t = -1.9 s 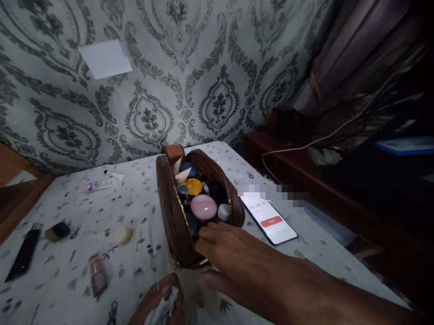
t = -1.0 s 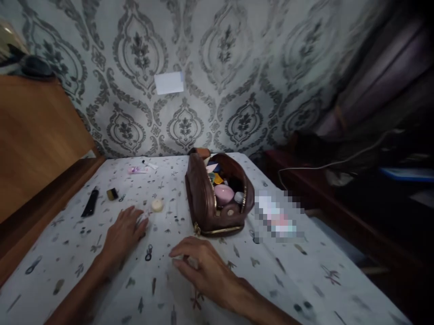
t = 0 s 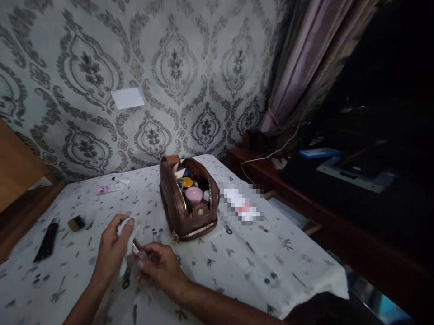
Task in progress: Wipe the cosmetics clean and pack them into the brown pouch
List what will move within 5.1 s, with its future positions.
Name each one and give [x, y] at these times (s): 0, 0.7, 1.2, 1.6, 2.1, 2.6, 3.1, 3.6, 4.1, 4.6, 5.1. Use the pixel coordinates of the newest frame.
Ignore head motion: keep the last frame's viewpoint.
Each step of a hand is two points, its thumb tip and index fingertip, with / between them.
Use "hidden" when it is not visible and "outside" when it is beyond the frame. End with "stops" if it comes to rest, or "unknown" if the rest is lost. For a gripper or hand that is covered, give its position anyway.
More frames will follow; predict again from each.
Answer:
white cleaning wipe: [125, 235] [137, 241] [126, 248] [128, 234] [135, 246] [129, 240] [128, 236] [128, 238] [130, 247] [130, 243] [127, 238]
small pink cosmetic bottle: [139, 250] [147, 249] [131, 249] [136, 246] [141, 232] [141, 239] [139, 245] [141, 248] [144, 236] [144, 238] [142, 249]
left hand: [135, 219]/[132, 224] [144, 234]/[141, 229] [123, 221]/[131, 233] [130, 227]/[138, 220] [142, 240]/[152, 233] [138, 234]/[144, 228] [133, 231]/[136, 226] [133, 232]/[138, 228] [141, 240]/[144, 240] [138, 237]/[141, 235] [133, 232]/[136, 230]
right hand: [135, 262]/[136, 255] [143, 248]/[139, 251] [130, 262]/[131, 255] [136, 248]/[136, 242] [140, 245]/[144, 235] [142, 243]/[142, 237] [139, 245]/[137, 239] [137, 247]/[138, 245] [143, 240]/[144, 233] [143, 238]/[143, 234] [138, 245]/[138, 243]

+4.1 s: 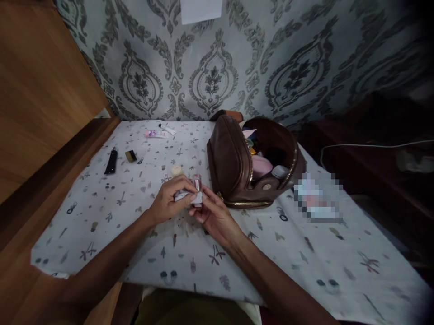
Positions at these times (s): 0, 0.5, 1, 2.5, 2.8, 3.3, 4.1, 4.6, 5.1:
white cleaning wipe: [184, 195] [184, 191] [181, 186] [176, 196] [175, 193] [171, 202] [178, 196] [193, 198] [179, 203]
small pink cosmetic bottle: [198, 190] [198, 191] [195, 201] [199, 193] [197, 189] [191, 195] [192, 204] [202, 202] [208, 193]
left hand: [196, 193]/[198, 194] [193, 189]/[195, 188] [188, 183]/[190, 181] [192, 184]/[191, 191] [187, 179]/[189, 185] [189, 179]/[185, 190] [186, 178]/[194, 187] [202, 216]/[208, 176] [191, 203]/[199, 195]
right hand: [199, 194]/[195, 187] [200, 193]/[194, 187] [195, 197]/[189, 193] [203, 191]/[203, 186] [205, 192]/[206, 188] [196, 197]/[197, 194] [193, 197]/[188, 202] [203, 189]/[201, 194] [210, 196]/[201, 197]

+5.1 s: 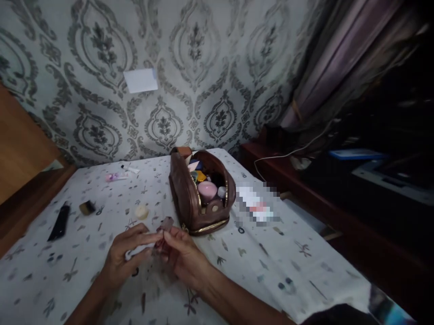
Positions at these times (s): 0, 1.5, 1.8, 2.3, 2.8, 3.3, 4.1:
white cleaning wipe: [138, 250] [145, 242] [145, 240] [141, 229] [117, 221] [94, 208] [152, 244]
small jar with black lid: [87, 208] [87, 208] [87, 208] [87, 208] [87, 208] [115, 218] [161, 237]
left hand: [150, 246]/[158, 234] [152, 236]/[157, 234] [153, 234]/[158, 232] [152, 223]/[159, 224] [124, 207]/[131, 214] [97, 208]/[98, 199] [157, 242]/[164, 224]
right hand: [164, 234]/[160, 235] [204, 148]/[203, 150] [215, 143]/[211, 148] [202, 169]/[198, 171] [145, 251]/[139, 260] [148, 257]/[142, 263] [157, 247]/[155, 224]

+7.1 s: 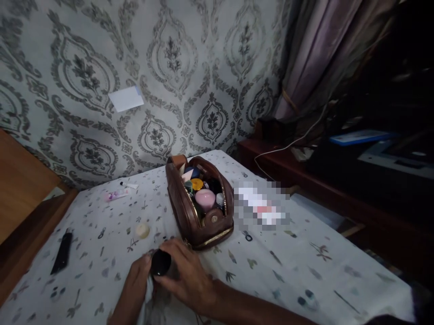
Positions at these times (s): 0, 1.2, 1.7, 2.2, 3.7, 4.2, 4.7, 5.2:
white cleaning wipe: [147, 296] hidden hidden hidden [132, 278] [142, 264] [117, 287] [121, 287]
small jar with black lid: [161, 264] [205, 181] [197, 176] [199, 179] [194, 178] stops
black tube with silver cap: hidden hidden hidden hidden [143, 248] [154, 262] [145, 266] [145, 278]
left hand: [147, 253]/[152, 251] [153, 263]/[161, 246] unknown
right hand: [154, 277]/[153, 254] [201, 190]/[199, 178] [195, 182]/[192, 177] [198, 185]/[194, 175] [141, 261]/[131, 246] [154, 252]/[140, 259] [144, 277]/[142, 270] [149, 268]/[140, 284]

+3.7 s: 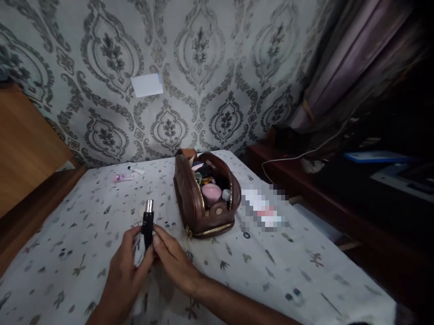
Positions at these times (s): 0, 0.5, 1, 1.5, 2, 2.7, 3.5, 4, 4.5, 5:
white cleaning wipe: [139, 250] [150, 239] [125, 255] [131, 255] [133, 251] [140, 259] [148, 259] [155, 260] [160, 263] [163, 265]
black tube with silver cap: [148, 227] [158, 241] [149, 244] [149, 254] [143, 236] [145, 227] [157, 242] [182, 231] [218, 168] [210, 169]
left hand: [148, 243]/[142, 229] [158, 230]/[151, 209] [145, 210]/[136, 228] [138, 216]/[139, 229] [138, 214]/[140, 223] [154, 225]/[151, 230] [152, 233]/[151, 253] [156, 235]/[163, 260] [163, 236]/[169, 257] [167, 241]/[171, 262]
right hand: [151, 235]/[140, 223] [163, 230]/[146, 235] [150, 250]/[147, 245] [156, 243]/[145, 257] [150, 254]/[148, 251] [160, 232]/[161, 244] [156, 253]/[153, 230] [181, 235]/[179, 212] [221, 174]/[215, 163] [215, 170]/[210, 165]

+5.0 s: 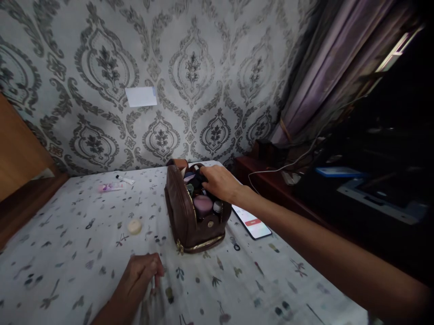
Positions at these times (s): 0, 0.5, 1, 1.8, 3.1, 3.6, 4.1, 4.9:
white cleaning wipe: [152, 285] [153, 286] [154, 288] [150, 279] [106, 201] hidden hidden [141, 248]
black tube with silver cap: [201, 180] [204, 181] [206, 185] hidden hidden [209, 185] stops
white tube with black cap: [125, 179] [125, 179] [125, 179] [125, 179] [125, 179] hidden hidden [150, 265]
left hand: [157, 258]/[161, 281] [159, 259]/[161, 284] [161, 260]/[164, 284] [159, 251]/[160, 275] [106, 184]/[110, 182] [128, 182]/[131, 183] unknown
right hand: [206, 182]/[202, 176] [204, 182]/[202, 179] [206, 187]/[203, 183] [225, 186]/[218, 188] [142, 264]/[134, 266] [146, 266]/[133, 266] [149, 246]/[147, 229] [141, 277]/[139, 268]

